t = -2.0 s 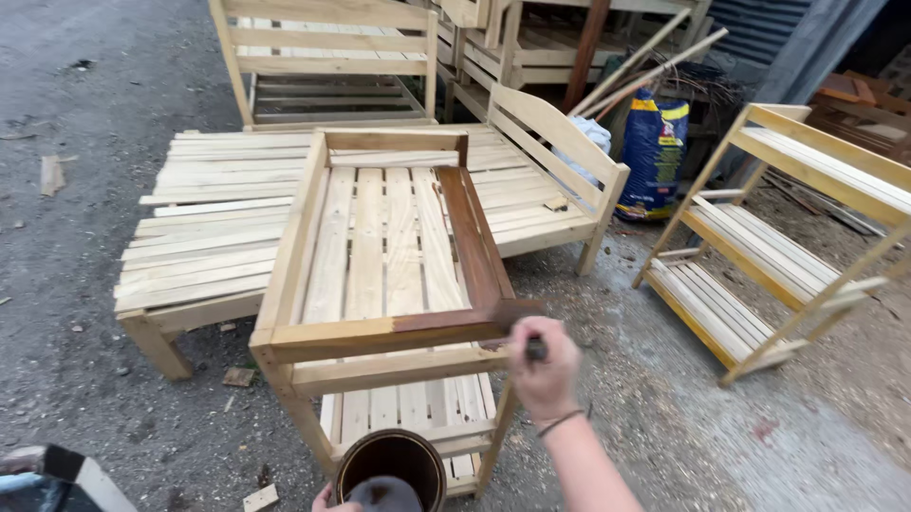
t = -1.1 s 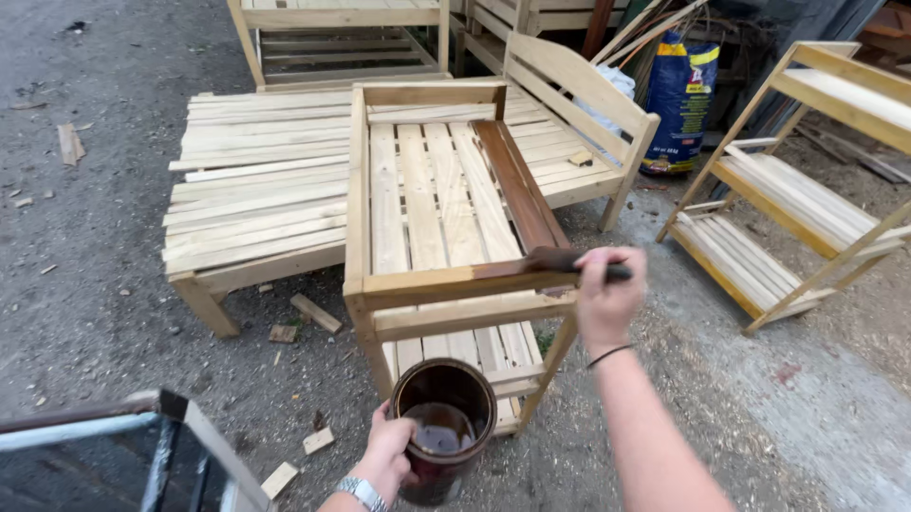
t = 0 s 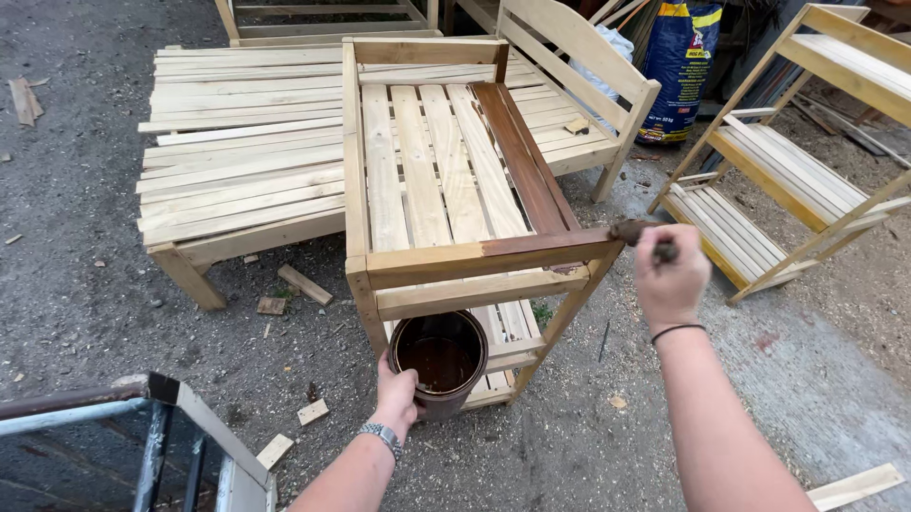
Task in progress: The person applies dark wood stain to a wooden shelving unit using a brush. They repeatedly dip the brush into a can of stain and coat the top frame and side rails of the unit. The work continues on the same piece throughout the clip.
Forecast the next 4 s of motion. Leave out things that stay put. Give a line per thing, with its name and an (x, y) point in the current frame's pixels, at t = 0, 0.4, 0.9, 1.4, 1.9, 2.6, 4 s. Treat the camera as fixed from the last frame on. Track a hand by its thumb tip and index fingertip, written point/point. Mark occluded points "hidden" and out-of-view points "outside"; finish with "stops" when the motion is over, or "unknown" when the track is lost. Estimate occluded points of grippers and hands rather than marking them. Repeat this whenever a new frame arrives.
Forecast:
stain brush with black and yellow handle: (643, 239) (566, 264) (547, 275) (676, 221) (643, 223) (647, 240) (572, 237)
open can of dark wood stain: (437, 360) (426, 361) (429, 362) (434, 357) (430, 357) (422, 354) (400, 361)
left hand: (418, 378)/(388, 342) (407, 373)/(382, 342) (414, 362)/(389, 336) (423, 352)/(400, 318) (421, 351)/(388, 332) (411, 347)/(386, 321) (387, 353)/(360, 337)
right hand: (645, 230)/(653, 238) (587, 272)/(590, 278) (549, 283)/(549, 287) (690, 201)/(679, 219) (692, 198)/(656, 217) (704, 214)/(669, 235) (589, 218)/(586, 234)

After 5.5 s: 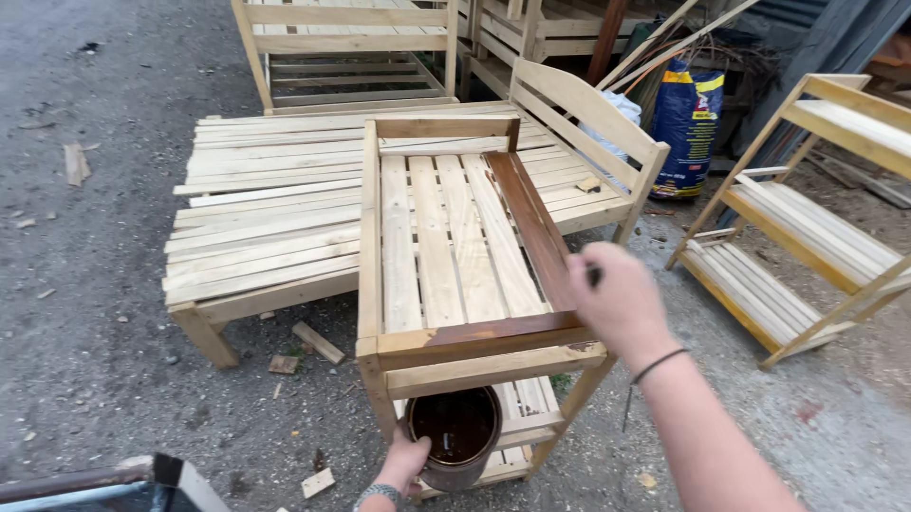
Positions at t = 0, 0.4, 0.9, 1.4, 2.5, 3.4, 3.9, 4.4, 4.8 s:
stain brush with black and yellow handle: (588, 277) (421, 331) (578, 287) (434, 307) (393, 330) (440, 315) (431, 328) (479, 301) (420, 324)
right hand: (569, 266)/(574, 278) (438, 293)/(437, 315) (565, 256)/(567, 274) (458, 269)/(450, 291) (411, 288)/(412, 312) (456, 269)/(454, 297) (383, 340)/(396, 333) (498, 251)/(493, 279) (377, 344)/(385, 331)

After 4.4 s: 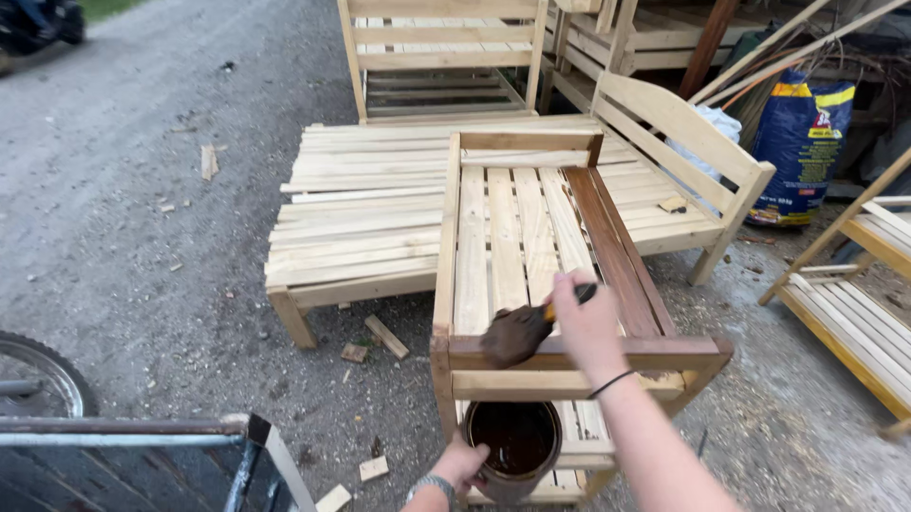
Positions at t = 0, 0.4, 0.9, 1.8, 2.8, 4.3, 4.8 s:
stain brush with black and yellow handle: (535, 321) (478, 336) (479, 322) (413, 375) (490, 311) (724, 328) (505, 376)
open can of dark wood stain: (512, 448) (504, 461) (514, 444) (528, 427) (507, 443) (502, 443) (489, 445)
left hand: (494, 443)/(468, 420) (495, 451)/(464, 419) (492, 450)/(461, 414) (505, 421)/(496, 417) (491, 438)/(466, 412) (482, 439)/(462, 415) (478, 441)/(460, 420)
right hand: (557, 275)/(551, 302) (438, 350)/(446, 339) (487, 292)/(491, 312) (423, 345)/(430, 362) (503, 290)/(502, 310) (710, 292)/(713, 311) (520, 388)/(519, 388)

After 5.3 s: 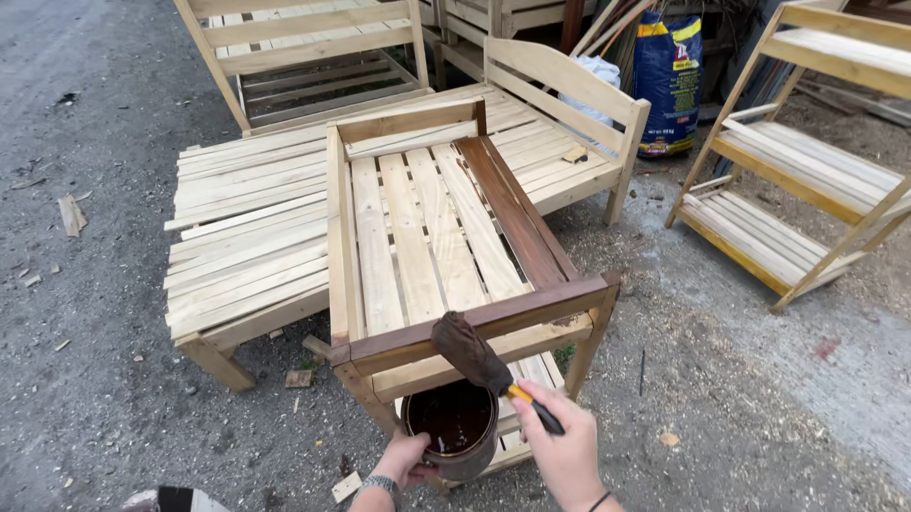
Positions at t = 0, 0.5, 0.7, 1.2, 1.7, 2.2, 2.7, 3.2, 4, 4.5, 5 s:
stain brush with black and yellow handle: (494, 373) (479, 379) (483, 390) (618, 355) (491, 387) (618, 326) (496, 345) (485, 326) (517, 314) (582, 293) (585, 325)
open can of dark wood stain: (450, 425) (442, 428) (443, 430) (444, 427) (441, 431) (444, 423) (452, 445) (448, 438) (446, 449) (453, 453) (450, 457)
left hand: (433, 432)/(412, 416) (427, 434)/(405, 420) (424, 436)/(403, 423) (425, 439)/(402, 422) (422, 436)/(409, 425) (423, 442)/(411, 426) (431, 473)/(424, 440) (430, 465)/(419, 431) (434, 479)/(420, 449) (442, 477)/(434, 447) (441, 485)/(434, 460)
right hand: (519, 401)/(519, 380) (494, 412)/(502, 399) (510, 414)/(519, 405) (607, 389)/(615, 402) (510, 420)/(524, 432) (615, 365)/(614, 383) (517, 381)/(526, 391) (507, 362)/(508, 373) (548, 340)/(553, 353) (593, 324)/(584, 334) (586, 346)/(582, 359)

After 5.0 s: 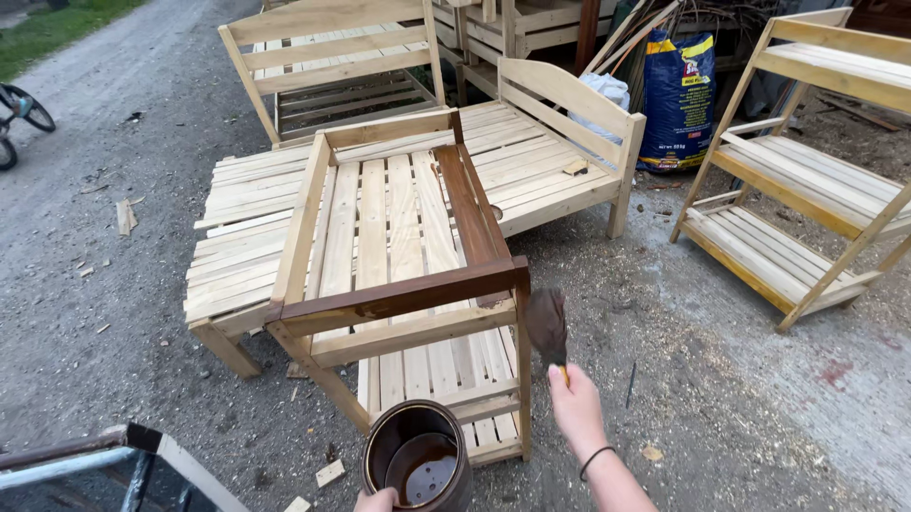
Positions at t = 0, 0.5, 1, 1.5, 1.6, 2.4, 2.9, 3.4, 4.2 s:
stain brush with black and yellow handle: (551, 340) (536, 356) (541, 369) (532, 311) (539, 312) (554, 309) (556, 353) (445, 363) (497, 349)
open can of dark wood stain: (417, 458) (422, 460) (420, 470) (420, 468) (421, 461) (415, 457) (394, 469) (377, 483) (367, 492)
left hand: (404, 482)/(403, 460) (407, 488)/(406, 464) (407, 498)/(399, 470) (410, 491)/(401, 477) (411, 483)/(402, 472) (399, 481)/(389, 462) (378, 494)/(369, 467) (362, 508)/(356, 487) (351, 511)/(354, 488)
right hand: (550, 360)/(546, 373) (539, 378)/(546, 387) (540, 380)/(533, 395) (534, 334)/(525, 348) (540, 341)/(530, 354) (558, 333)/(546, 345) (548, 374)/(555, 388) (460, 396)/(468, 399) (492, 380)/(497, 386)

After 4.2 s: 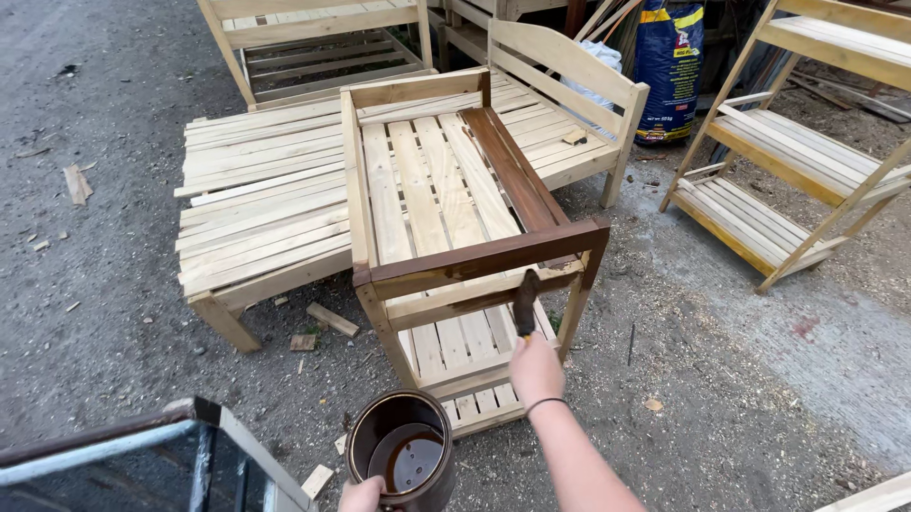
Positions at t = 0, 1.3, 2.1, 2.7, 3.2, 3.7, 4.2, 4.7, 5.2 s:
stain brush with black and yellow handle: (525, 310) (397, 360) (403, 348) (493, 329) (452, 324) (428, 342) (499, 312) (386, 360) (562, 319)
open can of dark wood stain: (401, 452) (394, 446) (371, 465) (381, 468) (375, 468) (371, 459) (371, 468) (374, 471) (384, 467)
left hand: (389, 471)/(386, 450) (381, 471)/(370, 448) (359, 487)/(356, 471) (366, 497)/(352, 469) (357, 497)/(341, 476) (352, 490)/(336, 474) (358, 497)/(339, 472) (361, 497)/(348, 476) (370, 493)/(354, 476)
right hand: (523, 340)/(525, 346) (423, 388)/(431, 391) (412, 381)/(422, 387) (485, 357)/(493, 364) (468, 350)/(477, 352) (432, 365)/(438, 375) (503, 334)/(512, 341) (404, 385)/(419, 390) (554, 330)/(543, 341)

